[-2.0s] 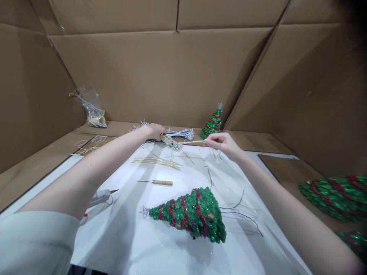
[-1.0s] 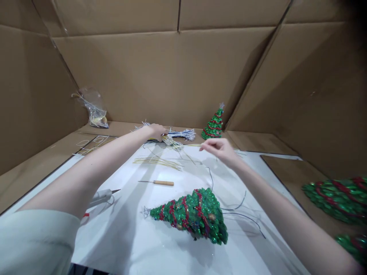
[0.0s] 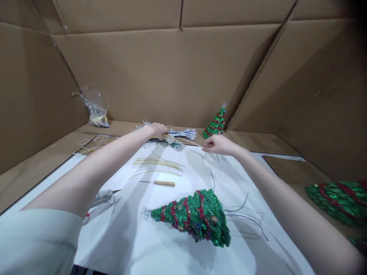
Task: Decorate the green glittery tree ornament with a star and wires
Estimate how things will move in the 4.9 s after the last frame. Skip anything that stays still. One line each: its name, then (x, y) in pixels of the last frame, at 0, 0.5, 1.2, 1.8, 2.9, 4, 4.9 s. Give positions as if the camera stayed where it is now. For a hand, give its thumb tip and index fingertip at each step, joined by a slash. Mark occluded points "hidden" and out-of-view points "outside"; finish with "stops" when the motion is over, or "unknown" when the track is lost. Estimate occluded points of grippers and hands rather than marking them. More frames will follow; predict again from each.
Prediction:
yellow and white LED wire: (189, 142) (176, 141) (202, 134) (180, 172) (171, 180) (171, 194) (162, 216)
left hand: (164, 139)/(165, 135) (166, 134)/(166, 130) (187, 137)/(190, 134) (178, 180)/(182, 174) (181, 180)/(184, 193) (196, 197)/(192, 204) (163, 203)/(180, 206)
right hand: (204, 150)/(209, 152) (183, 157)/(185, 160) (215, 146)/(216, 149) (197, 177)/(194, 178) (198, 181)/(200, 181) (206, 186)/(211, 189) (232, 178)/(209, 182)

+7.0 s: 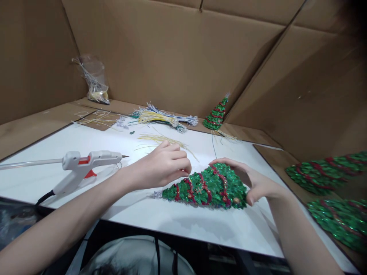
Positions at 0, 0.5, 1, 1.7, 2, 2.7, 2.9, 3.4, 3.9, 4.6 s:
green glittery tree ornament with red garland and star: (209, 187) (208, 183) (208, 179) (214, 180) stops
yellow and white LED wire: (187, 173) (192, 178) (188, 178) (191, 181) (190, 179) (191, 179) (190, 179) (190, 177) (191, 174) (189, 172)
right hand: (252, 206)/(211, 166) (240, 207)/(216, 163) (240, 195)/(218, 158) (248, 177)/(241, 194) (238, 185)/(247, 198) (229, 180)/(219, 181) (228, 175)/(219, 177) (217, 181)/(221, 186) (217, 185)/(209, 182) (216, 190)/(199, 182)

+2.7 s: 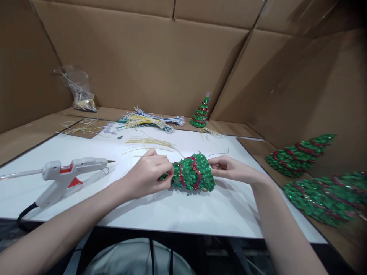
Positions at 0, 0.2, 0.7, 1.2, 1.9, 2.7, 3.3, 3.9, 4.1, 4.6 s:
yellow and white LED wire: (172, 176) (172, 176) (171, 174) (172, 172) (171, 170) (176, 171) (174, 169) (171, 169) stops
left hand: (168, 173)/(169, 179) (169, 174)/(169, 179) (170, 172)/(170, 177) (172, 170)/(168, 176) (168, 173)/(169, 176) (172, 173)/(172, 174) (169, 170)/(178, 170) (166, 166)/(174, 168) (167, 168)/(175, 169) (163, 168)/(170, 167)
right hand: (208, 174)/(202, 176) (207, 168)/(201, 172) (199, 175)/(204, 180) (200, 180)/(193, 177) (197, 183)/(183, 179) (199, 185)/(190, 185) (198, 185)/(185, 183) (198, 184)/(181, 178) (199, 185)/(183, 180) (197, 181)/(188, 181)

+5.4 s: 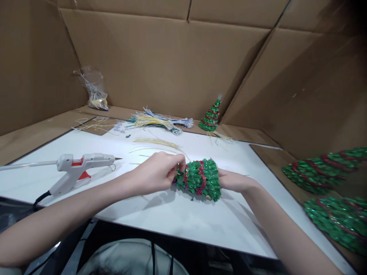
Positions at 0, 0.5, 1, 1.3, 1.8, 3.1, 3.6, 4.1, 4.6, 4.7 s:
yellow and white LED wire: (178, 172) (174, 171) (176, 173) (174, 172) (178, 173) (171, 172) (171, 172) (173, 172) stops
left hand: (172, 172)/(181, 174) (167, 168)/(178, 165) (173, 171)/(186, 168) (168, 169)/(178, 165) (174, 171)/(187, 170) (165, 171)/(170, 169) (160, 171)/(161, 176) (161, 168)/(163, 175) (163, 173)/(166, 177) (164, 173)/(167, 177)

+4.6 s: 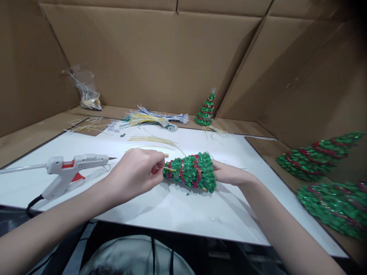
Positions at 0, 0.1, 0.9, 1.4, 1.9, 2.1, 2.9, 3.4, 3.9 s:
left hand: (156, 170)/(159, 174) (157, 170)/(160, 174) (167, 170)/(169, 174) (162, 168)/(162, 170) (160, 164)/(161, 169) (159, 163)/(161, 169) (167, 164)/(168, 173) (167, 171)/(165, 173) (169, 172)/(163, 175)

